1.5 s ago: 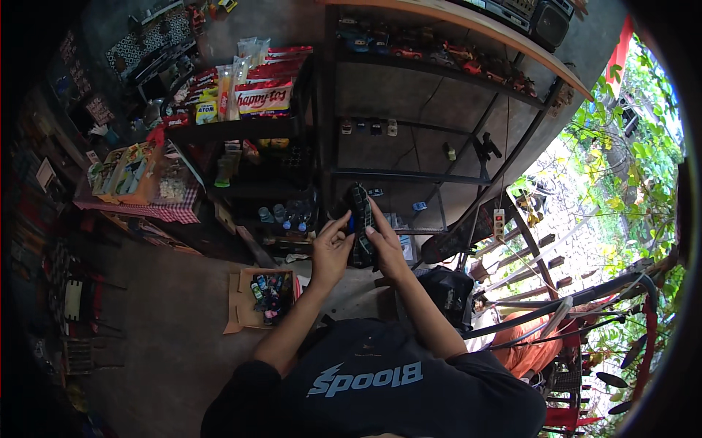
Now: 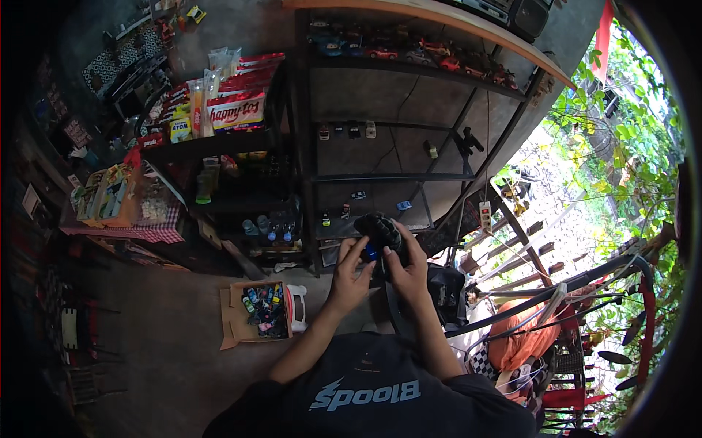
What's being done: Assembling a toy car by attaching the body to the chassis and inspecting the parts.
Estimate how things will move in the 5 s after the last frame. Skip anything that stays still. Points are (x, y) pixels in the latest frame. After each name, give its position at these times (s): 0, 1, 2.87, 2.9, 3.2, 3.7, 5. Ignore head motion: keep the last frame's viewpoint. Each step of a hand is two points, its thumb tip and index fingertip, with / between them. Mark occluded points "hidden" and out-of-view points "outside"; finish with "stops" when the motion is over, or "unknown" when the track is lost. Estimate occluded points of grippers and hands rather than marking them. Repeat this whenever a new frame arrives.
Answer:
blue toy car: (370, 252) (347, 216) (297, 245) (292, 230) (293, 226) (296, 218) hidden
dark plaid cloth: (383, 234) (363, 241) (305, 246) (304, 248) (305, 237) (301, 245) (297, 237)
left hand: (371, 262)/(367, 233) (349, 242)/(338, 215) (298, 248)/(285, 223) (294, 246)/(281, 222) (301, 250)/(293, 228) (301, 238)/(290, 213) (299, 248)/(288, 221)
right hand: (385, 251)/(391, 222) (355, 270)/(366, 221) (308, 267)/(310, 228) (304, 270)/(306, 230) (306, 263)/(307, 223) (298, 268)/(308, 221) (300, 263)/(298, 223)

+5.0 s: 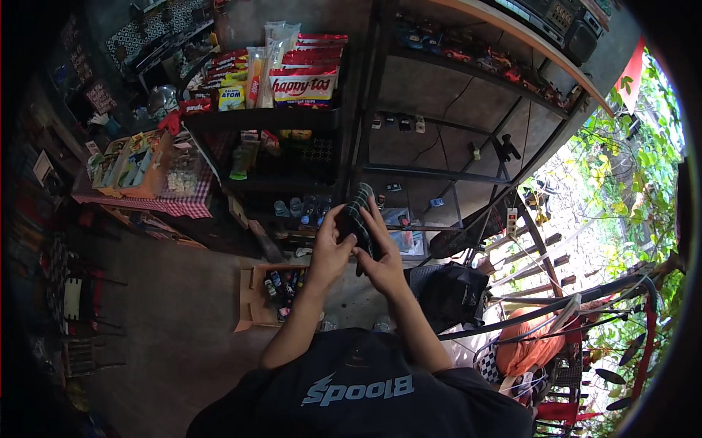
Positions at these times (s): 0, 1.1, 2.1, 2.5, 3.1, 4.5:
blue toy car: hidden (412, 217) (425, 226) (404, 232) (372, 242) hidden
dark plaid cloth: (358, 221) (434, 212) (444, 225) (420, 222) (392, 241) (363, 229)
left hand: (353, 233)/(344, 204) (409, 225)/(405, 207) (433, 238)/(428, 222) (398, 242)/(395, 219) (383, 249)/(375, 233) (356, 246)/(357, 226)
right hand: (357, 248)/(360, 208) (436, 225)/(436, 200) (438, 250)/(452, 213) (431, 250)/(428, 216) (386, 263)/(389, 219) (375, 269)/(368, 222)

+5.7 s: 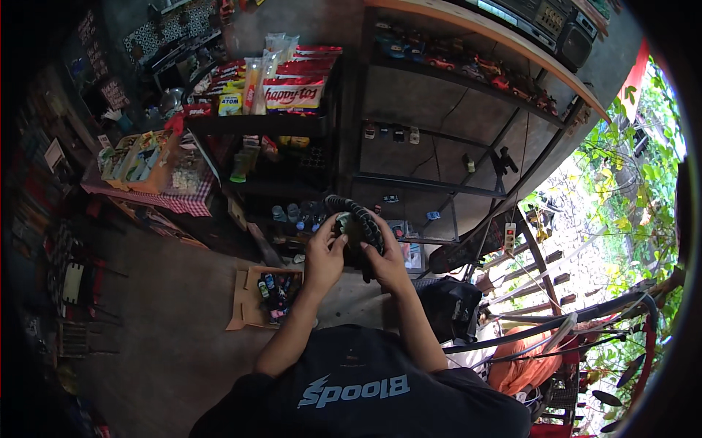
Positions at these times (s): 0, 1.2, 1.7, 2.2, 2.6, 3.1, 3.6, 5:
blue toy car: (342, 224) (354, 243) (369, 228) (364, 230) (354, 251) (342, 233) (377, 231) hidden
dark plaid cloth: (362, 228) (377, 236) (389, 239) (385, 230) (364, 228) (358, 244) (389, 235) (444, 234)
left hand: (344, 236)/(339, 215) (358, 249)/(350, 238) (380, 240)/(376, 231) (372, 240)/(370, 231) (359, 255)/(357, 235) (339, 247)/(329, 225) (379, 246)/(367, 224) (428, 259)/(423, 237)
right hand: (361, 247)/(364, 212) (371, 250)/(381, 224) (387, 257)/(395, 227) (388, 252)/(392, 222) (371, 251)/(372, 221) (354, 262)/(363, 237) (384, 255)/(390, 223) (443, 265)/(449, 224)

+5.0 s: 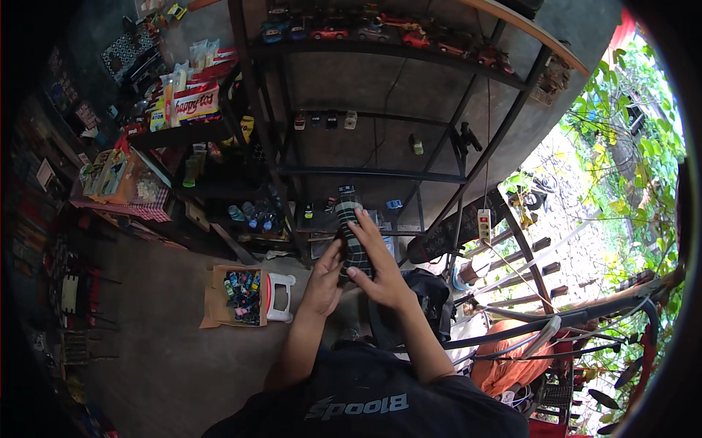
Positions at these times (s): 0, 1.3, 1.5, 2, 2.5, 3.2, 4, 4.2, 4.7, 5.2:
blue toy car: hidden (339, 236) (319, 229) (271, 224) (276, 243) (259, 236) (272, 234) (258, 235) (242, 237) hidden
dark plaid cloth: (351, 233) (352, 262) (331, 262) (279, 257) (274, 243) (263, 240) (280, 229) (271, 230) (249, 247) (246, 243)
left hand: (346, 261)/(345, 235) (343, 245)/(338, 229) (321, 239)/(314, 226) (271, 233)/(268, 226) (271, 257)/(270, 237) (254, 249)/(257, 235) (264, 244)/(269, 221) (249, 238)/(258, 221) (237, 225)/(234, 214) (251, 235)/(253, 227)
right hand: (352, 269)/(356, 221) (335, 288)/(353, 235) (315, 290)/(332, 237) (268, 282)/(278, 234) (259, 259)/(277, 219) (250, 260)/(266, 222) (272, 246)/(284, 204) (269, 251)/(271, 212) (246, 264)/(249, 230) (234, 264)/(251, 223)

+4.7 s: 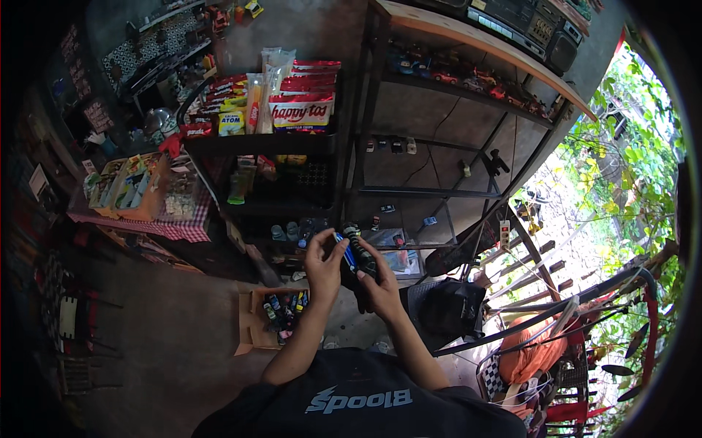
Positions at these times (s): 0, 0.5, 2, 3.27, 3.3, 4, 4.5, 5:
blue toy car: (346, 252) hidden hidden (437, 252) (438, 252) (450, 235) (422, 247) (391, 237)
dark plaid cloth: (361, 261) (364, 255) (420, 237) (453, 247) (454, 247) (466, 245) (446, 233) (409, 232)
left hand: (342, 240)/(333, 230) (355, 249)/(352, 242) (411, 247)/(404, 228) (444, 255)/(431, 239) (444, 253)/(430, 236) (456, 245)/(441, 229) (427, 254)/(423, 230) (393, 243)/(383, 222)
right hand: (358, 277)/(359, 244) (351, 278)/(368, 236) (416, 262)/(422, 226) (449, 273)/(446, 238) unknown

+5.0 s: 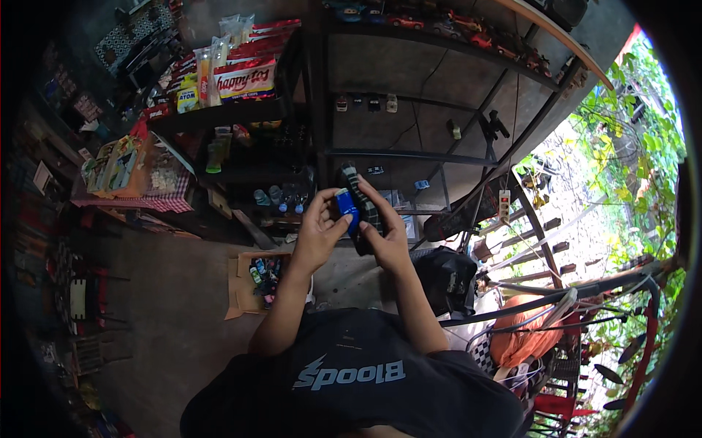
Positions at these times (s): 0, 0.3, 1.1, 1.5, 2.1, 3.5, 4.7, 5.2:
blue toy car: (347, 208) hidden hidden hidden hidden hidden (293, 195) (314, 204)
dark plaid cloth: (363, 204) (329, 192) (306, 207) (300, 199) (311, 200) (301, 204) (306, 223) (322, 220)
left hand: (348, 215)/(339, 190) (322, 203)/(321, 183) (303, 218)/(303, 201) (299, 214)/(294, 201) (317, 211)/(311, 190) (303, 213)/(294, 200) (297, 205)/(290, 195) (316, 213)/(308, 194)
right hand: (362, 228)/(358, 187) (337, 243)/(326, 207) (306, 248)/(301, 209) (303, 247)/(295, 209) (312, 232)/(315, 191) (297, 246)/(297, 204) (297, 242)/(313, 191) (312, 225)/(327, 181)

